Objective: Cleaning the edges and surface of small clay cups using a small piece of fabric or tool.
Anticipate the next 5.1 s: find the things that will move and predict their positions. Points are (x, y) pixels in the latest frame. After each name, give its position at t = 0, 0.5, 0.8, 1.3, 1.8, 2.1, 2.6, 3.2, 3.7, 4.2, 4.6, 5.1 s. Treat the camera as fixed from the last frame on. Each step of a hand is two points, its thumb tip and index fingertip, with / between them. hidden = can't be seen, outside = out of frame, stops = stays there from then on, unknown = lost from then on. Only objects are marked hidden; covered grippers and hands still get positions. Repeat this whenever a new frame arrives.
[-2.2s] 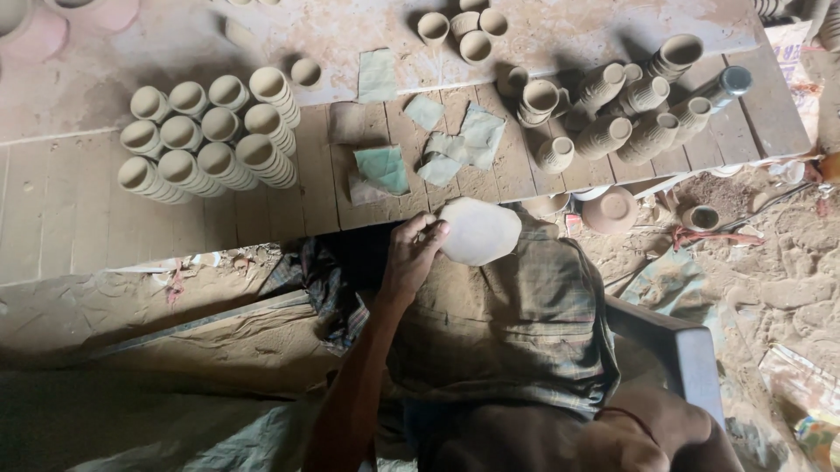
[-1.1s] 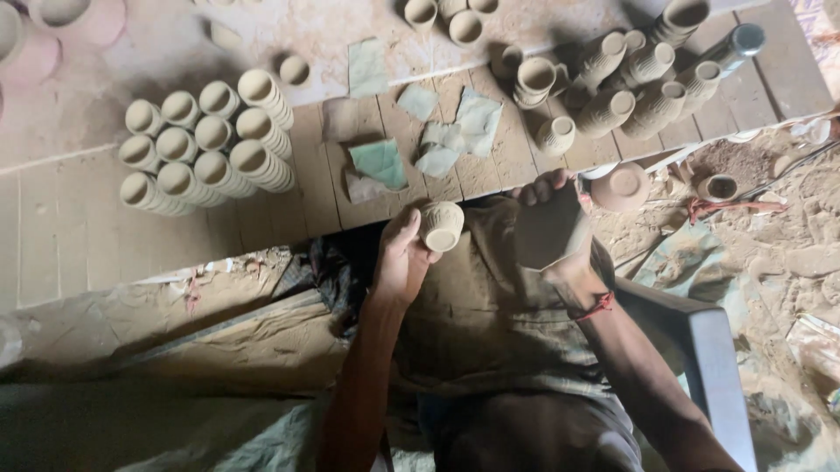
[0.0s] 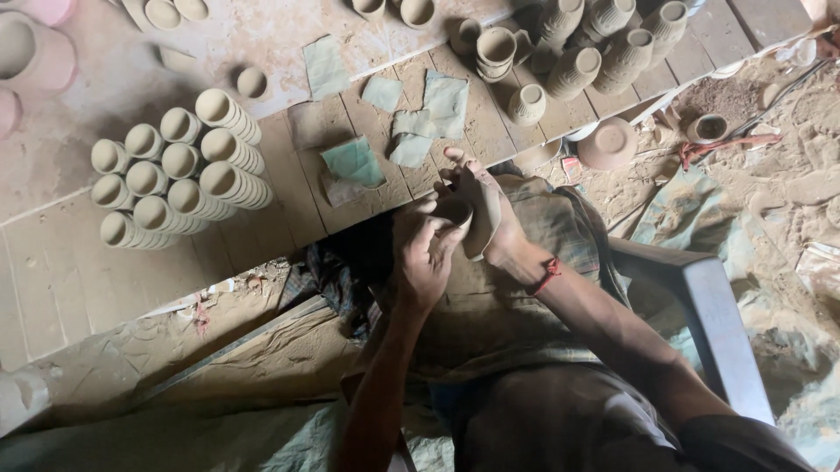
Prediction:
small patterned clay cup: (451, 215) (440, 210) (438, 207) (423, 202) (416, 200) (417, 197) (436, 201) (447, 205) (438, 202) (426, 200) (421, 202) (407, 189)
worn gray sandpaper piece: (483, 214) (466, 199) (469, 194) (448, 223) (446, 200) (447, 196) (450, 179) (454, 183) (476, 203) (453, 205) (457, 202) (447, 201)
left hand: (457, 228)/(449, 220) (447, 219)/(446, 210) (427, 219)/(428, 206) (428, 224)/(426, 211) (424, 223)/(425, 208) (437, 220)/(437, 206) (453, 224)/(448, 207) (462, 233)/(460, 212) (423, 213)/(424, 202) (426, 217)/(425, 205) (438, 219)/(434, 206) (432, 215)/(430, 197)
right hand: (471, 170)/(454, 161) (489, 200)/(461, 171) (482, 200)/(462, 179) (447, 250)/(438, 194) (448, 226)/(429, 180) (451, 214)/(433, 175) (462, 189)/(437, 170) (474, 184)/(447, 176) (496, 204)/(467, 185) (452, 229)/(439, 177) (451, 222)/(441, 179) (451, 211)/(432, 184)

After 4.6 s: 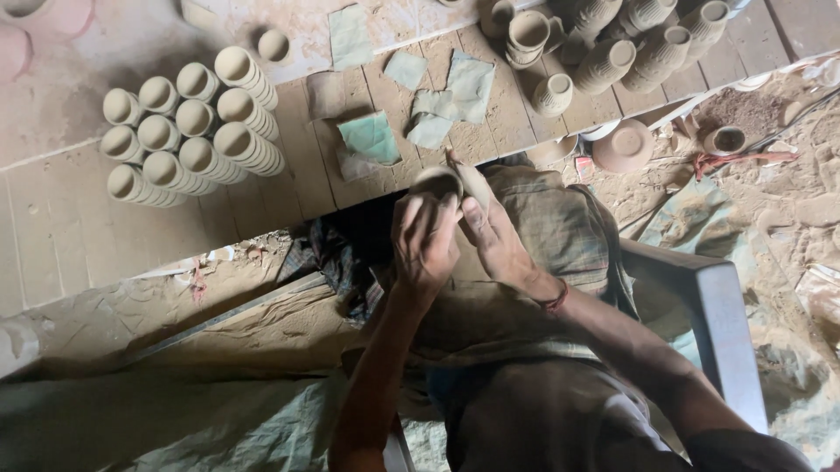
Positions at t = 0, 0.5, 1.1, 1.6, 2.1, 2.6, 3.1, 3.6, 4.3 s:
small patterned clay cup: (437, 186) (423, 171) (437, 167) (475, 188) (455, 180) (445, 180) (436, 181) (441, 183) (449, 185)
worn gray sandpaper piece: (474, 187) (463, 187) (469, 181) (488, 148) (503, 194) (485, 190) (471, 198) (482, 195) (479, 209)
left hand: (452, 205)/(450, 191) (447, 200)/(446, 182) (457, 192)/(456, 186) (471, 217)/(475, 199) (445, 199)/(443, 184) (456, 203)/(457, 187) (437, 194)/(436, 181) (427, 197)/(433, 184) (442, 203)/(444, 191)
right hand: (467, 208)/(459, 163) (467, 197)/(447, 169) (475, 192)/(451, 171) (499, 155)/(467, 136) (503, 211)/(487, 163) (474, 211)/(468, 166) (468, 209)/(458, 164) (519, 164)/(459, 158) (483, 166)/(461, 156)

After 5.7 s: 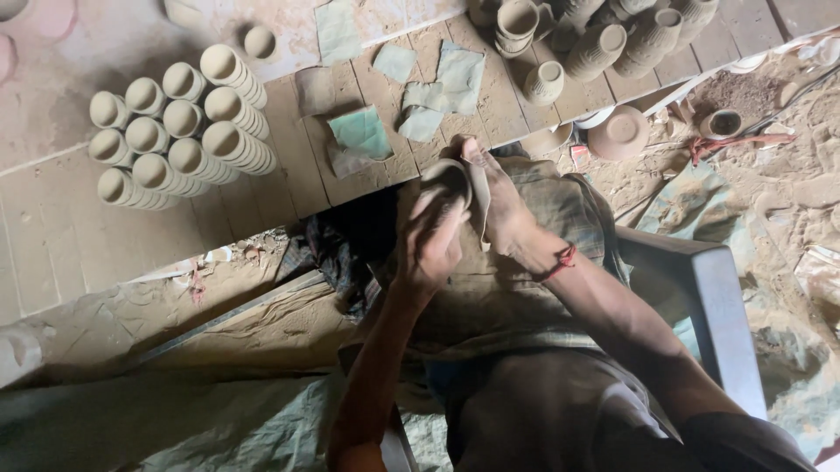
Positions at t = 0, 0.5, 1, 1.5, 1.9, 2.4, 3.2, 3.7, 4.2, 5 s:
small patterned clay cup: (445, 182) (436, 175) (439, 180) (446, 182) (439, 180) (447, 181) (437, 178) (461, 196) (443, 182) (455, 181)
worn gray sandpaper piece: (478, 194) (458, 209) (466, 208) (473, 214) (464, 214) (481, 202) (461, 211) (484, 184) (471, 207) (493, 189)
left hand: (457, 209)/(456, 191) (450, 202)/(450, 189) (455, 210)/(457, 195) (447, 203)/(445, 191) (457, 209)/(456, 196) (448, 205)/(446, 190) (462, 205)/(458, 193) (468, 222)/(467, 208) (458, 210)/(457, 199) (440, 206)/(434, 192)
right hand: (474, 146)/(453, 152) (459, 188)/(452, 156) (463, 164)/(459, 152) (485, 158)/(453, 156) (464, 172)/(458, 156) (497, 145)/(473, 151) (467, 162)/(458, 149) (480, 124)/(465, 113) (470, 152)/(461, 151) (494, 135)/(479, 124)

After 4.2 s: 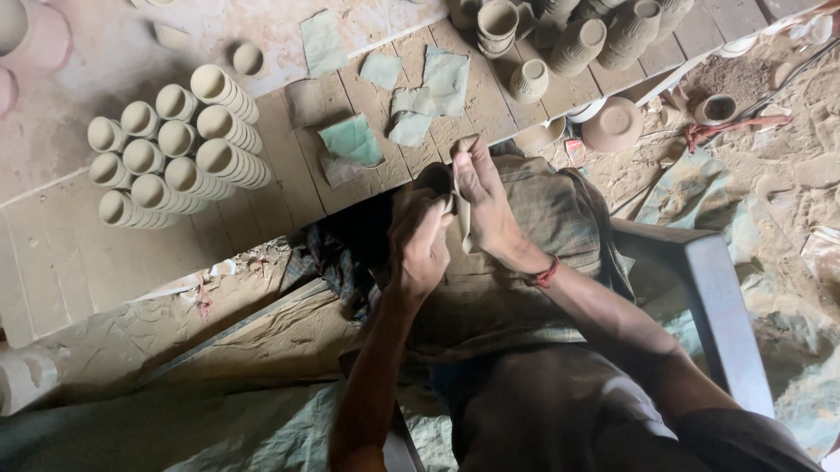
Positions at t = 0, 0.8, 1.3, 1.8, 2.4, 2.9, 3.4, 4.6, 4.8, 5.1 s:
worn gray sandpaper piece: (463, 208) (486, 190) (465, 196) (468, 174) (467, 191) (494, 173) (468, 185) (497, 183) (493, 182) (473, 183)
left hand: (450, 212)/(448, 202) (433, 209)/(427, 196) (445, 207)/(447, 196) (456, 212)/(457, 194) (452, 199)/(451, 180) (430, 208)/(428, 197) (447, 208)/(448, 194) (412, 196)/(413, 184) (424, 199)/(426, 189) (441, 202)/(436, 189)
right hand: (460, 154)/(452, 154) (485, 136)/(470, 127) (456, 139)/(459, 132) (457, 125)/(460, 120) (456, 132)/(465, 124) (494, 114)/(481, 114) (459, 139)/(462, 146) (493, 128)/(489, 146) (488, 122)/(486, 142) (463, 134)/(451, 142)

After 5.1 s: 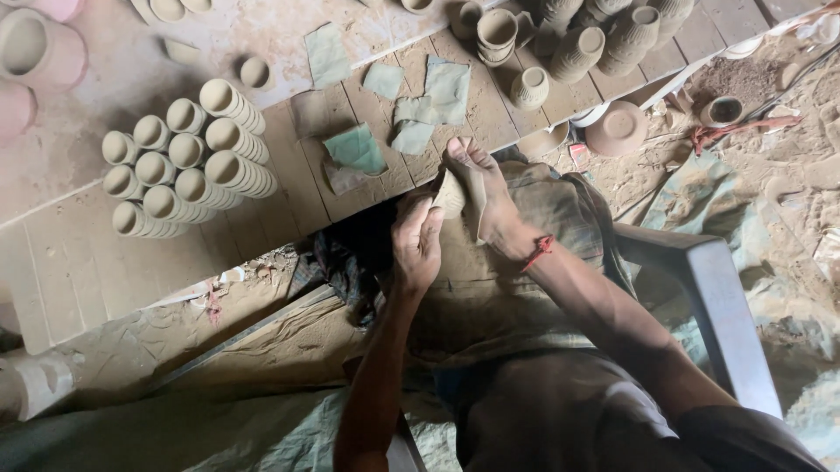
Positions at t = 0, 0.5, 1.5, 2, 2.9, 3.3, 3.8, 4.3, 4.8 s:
small patterned clay cup: (448, 193) (436, 189) (420, 190) (442, 194) (442, 192) (387, 180) (406, 181) (414, 187) (420, 189)
worn gray sandpaper piece: (471, 191) (443, 174) (450, 203) (455, 164) (457, 168) (479, 167) (490, 169) (457, 221) (457, 207)
left hand: (440, 210)/(435, 197) (429, 206)/(427, 194) (447, 213)/(439, 191) (442, 211)/(438, 197) (450, 214)/(450, 200) (409, 198)/(399, 184) (399, 202)/(395, 187) (408, 208)/(404, 192) (424, 212)/(423, 197)
right hand: (461, 143)/(449, 151) (453, 203)/(443, 147) (451, 216)/(438, 167) (462, 173)/(437, 142) (453, 195)/(437, 146) (484, 173)/(477, 139) (509, 172)/(480, 164) (454, 238)/(443, 186) (438, 223)/(440, 168)

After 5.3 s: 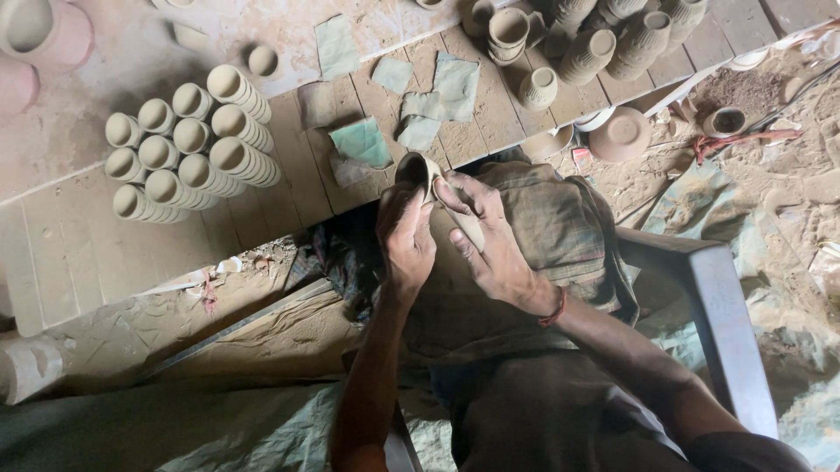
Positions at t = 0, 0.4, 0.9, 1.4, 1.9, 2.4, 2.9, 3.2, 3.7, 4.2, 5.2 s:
small patterned clay cup: (417, 177) (404, 177) (402, 175) (408, 172) (400, 172) (414, 181) (423, 194) (432, 200) (426, 197) (404, 188) (433, 198)
worn gray sandpaper piece: (462, 222) (453, 213) (451, 228) (452, 200) (451, 218) (485, 184) (501, 188) (505, 189) (509, 188) (510, 194) (509, 198)
left hand: (429, 200)/(426, 182) (425, 201)/(424, 179) (417, 197)/(417, 175) (423, 201)/(424, 178) (420, 196)/(419, 174) (393, 191)/(408, 176) (443, 212)/(406, 177) (440, 216)/(406, 180) (440, 209)/(420, 170) (373, 191)/(418, 187) (422, 216)/(437, 187)
right hand: (452, 234)/(442, 190) (442, 221)/(430, 171) (443, 236)/(428, 185) (437, 208)/(427, 158) (440, 218)/(429, 169) (488, 176)/(472, 175) (515, 181)/(504, 171) (518, 182)/(504, 172) (522, 182)/(510, 175) (520, 184)/(509, 171) (520, 194)/(515, 186)

